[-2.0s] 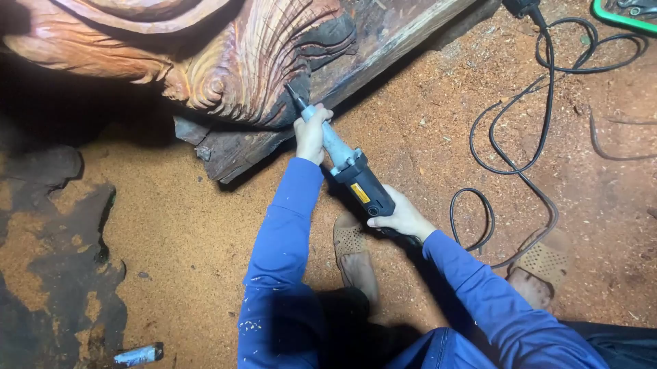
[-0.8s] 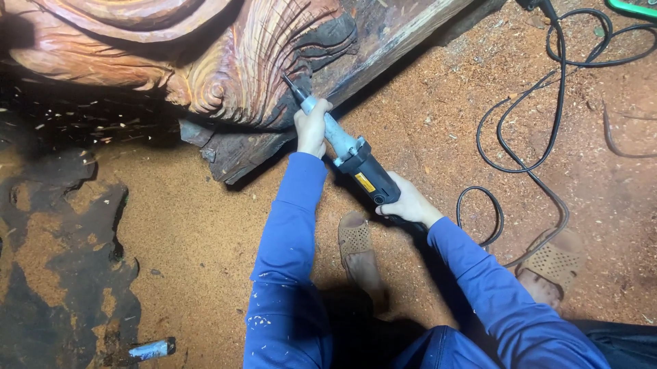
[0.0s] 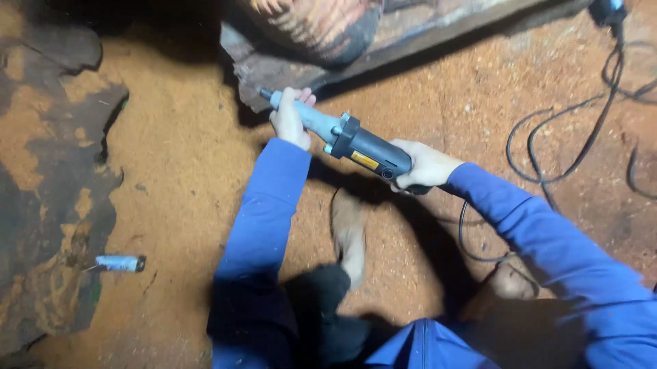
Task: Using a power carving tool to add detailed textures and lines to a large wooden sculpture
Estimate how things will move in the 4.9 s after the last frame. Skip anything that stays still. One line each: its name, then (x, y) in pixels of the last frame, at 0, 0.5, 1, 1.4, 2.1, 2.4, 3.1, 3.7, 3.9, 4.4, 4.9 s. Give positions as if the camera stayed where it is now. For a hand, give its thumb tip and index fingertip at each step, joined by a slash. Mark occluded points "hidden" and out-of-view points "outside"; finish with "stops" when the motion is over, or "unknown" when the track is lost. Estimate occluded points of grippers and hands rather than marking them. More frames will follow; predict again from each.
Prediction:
blue and black power carving tool: (343, 136) (352, 118) (337, 109) (350, 126) (358, 119) (361, 118) (392, 127) (412, 126) (415, 132) (380, 122) (408, 123)
left hand: (302, 89)/(299, 94) (328, 67)/(330, 73) (327, 63)/(328, 70) (333, 74)/(332, 80) (332, 71)/(336, 82) (338, 68)/(342, 79) (361, 74)/(368, 59) (388, 66)/(379, 49) (386, 64)/(385, 47) (345, 60)/(349, 64) (374, 62)/(370, 45)
right hand: (393, 196)/(380, 162) (378, 185)/(378, 122) (346, 171)/(347, 113) (367, 201)/(370, 136) (377, 184)/(391, 136) (376, 185)/(392, 139) (414, 198)/(427, 151) (427, 205)/(443, 155) (440, 207)/(454, 157) (417, 190)/(427, 140) (440, 192)/(449, 142)

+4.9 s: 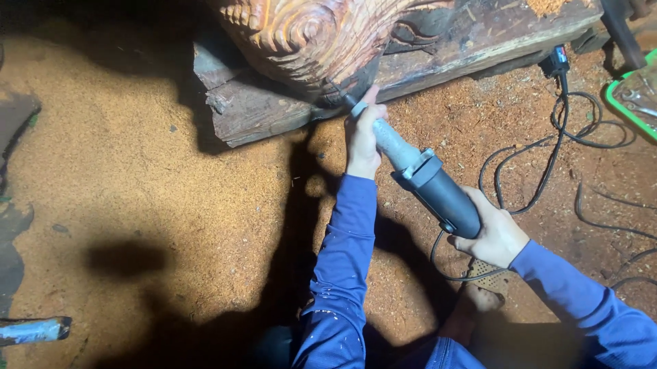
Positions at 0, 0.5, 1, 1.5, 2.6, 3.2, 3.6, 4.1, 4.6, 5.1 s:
blue and black power carving tool: (417, 170) (364, 184) (371, 187) (372, 188) (388, 171) (391, 175) (386, 177) (383, 178) (385, 178) (372, 181)
left hand: (386, 107)/(375, 86) (348, 123)/(343, 109) (371, 125)/(365, 126) (368, 133)/(364, 113) (386, 122)/(371, 102) (384, 128)/(381, 123) (369, 131)/(368, 133) (368, 132)/(368, 134) (380, 132)/(363, 107) (359, 126)/(338, 112)
right hand: (448, 240)/(453, 188) (376, 243)/(391, 203) (375, 242)/(390, 208) (381, 244)/(389, 205) (399, 228)/(400, 188) (404, 229)/(402, 189) (401, 229)/(399, 190) (396, 230)/(396, 192) (396, 231)/(396, 192) (385, 234)/(390, 196)

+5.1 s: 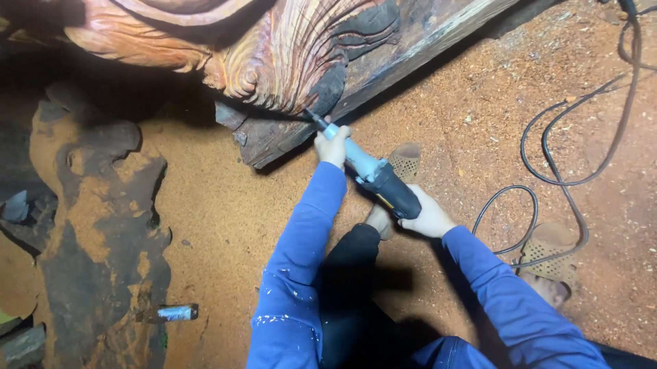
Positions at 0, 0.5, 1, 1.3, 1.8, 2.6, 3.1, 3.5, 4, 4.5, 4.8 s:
blue and black power carving tool: (375, 174) (379, 170) (379, 170) (386, 165) (383, 168) (383, 165) (379, 167) (375, 179) (366, 184) (363, 174) (363, 171)
left hand: (352, 126)/(335, 118) (360, 123)/(341, 121) (360, 123)/(346, 123) (372, 115)/(359, 115) (364, 118)/(351, 115) (367, 115)/(357, 117) (362, 118)/(353, 110) (367, 125)/(360, 115) (369, 131)/(349, 128) (370, 120)/(350, 120) (368, 119)/(350, 119)
right hand: (394, 223)/(397, 185) (395, 223)/(398, 185) (395, 222)/(397, 185) (399, 220)/(403, 183) (400, 218)/(404, 181) (396, 219)/(401, 184) (397, 219)/(401, 182) (387, 240)/(394, 201) (363, 252)/(364, 239) (360, 241)/(358, 232) (358, 236)/(356, 229)

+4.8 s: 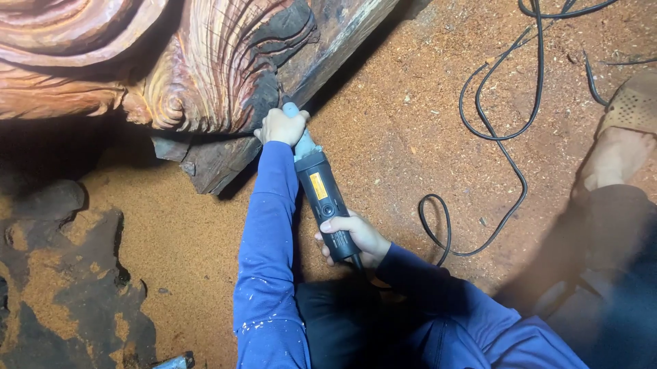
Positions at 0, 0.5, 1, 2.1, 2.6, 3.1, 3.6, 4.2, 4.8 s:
left hand: (305, 114)/(288, 118) (304, 114)/(285, 118) (302, 114)/(283, 118) (299, 116)/(283, 121) (294, 119)/(288, 129) (295, 121)/(289, 133) (295, 124)/(288, 130) (297, 121)/(287, 118) (298, 124)/(285, 125)
right hand: (321, 229)/(319, 223) (319, 226)/(317, 220) (316, 229)/(315, 222) (321, 236)/(324, 217) (324, 237)/(327, 215) (327, 240)/(328, 213) (331, 237)/(331, 207) (334, 234)/(334, 204) (338, 234)/(337, 204)

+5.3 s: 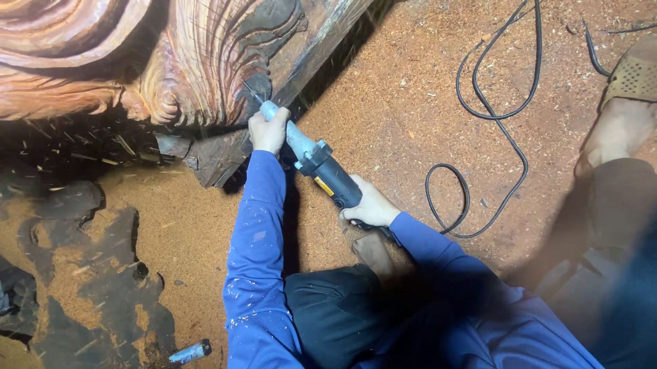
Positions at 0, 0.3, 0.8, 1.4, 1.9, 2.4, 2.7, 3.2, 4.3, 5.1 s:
blue and black power carving tool: (314, 159) (314, 159) (314, 159) (313, 164) (313, 165) (313, 165) (311, 167) (322, 168) (304, 150) (305, 152)
left hand: (289, 113)/(276, 114) (289, 114)/(278, 116) (286, 115)/(275, 116) (285, 121)/(276, 121) (285, 120)/(269, 112) (283, 123)/(268, 110) (280, 126)/(269, 115) (312, 108)/(301, 108) (298, 98)/(284, 107) (295, 103)/(288, 112)
right hand: (339, 218)/(337, 189) (338, 219)/(338, 188) (344, 215)/(344, 182) (344, 216)/(343, 184) (343, 217)/(341, 182) (343, 216)/(342, 183) (346, 217)/(342, 181) (339, 238)/(339, 184) (315, 211)/(314, 194) (318, 214)/(316, 191)

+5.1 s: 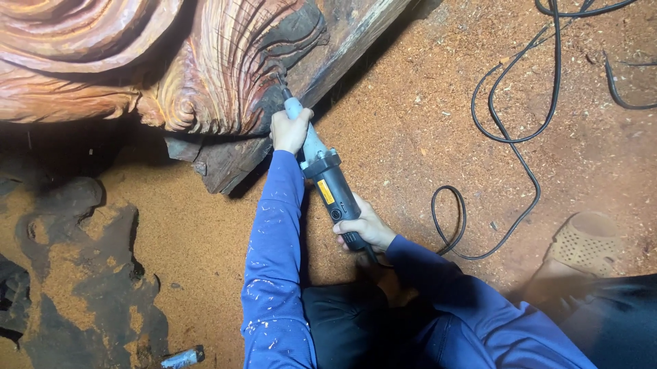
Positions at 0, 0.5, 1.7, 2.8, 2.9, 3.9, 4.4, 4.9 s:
right hand: (332, 229)/(331, 206) (335, 231)/(333, 202) (345, 221)/(343, 190) (351, 218)/(348, 183) (352, 216)/(348, 183) (347, 220)/(345, 183) stops

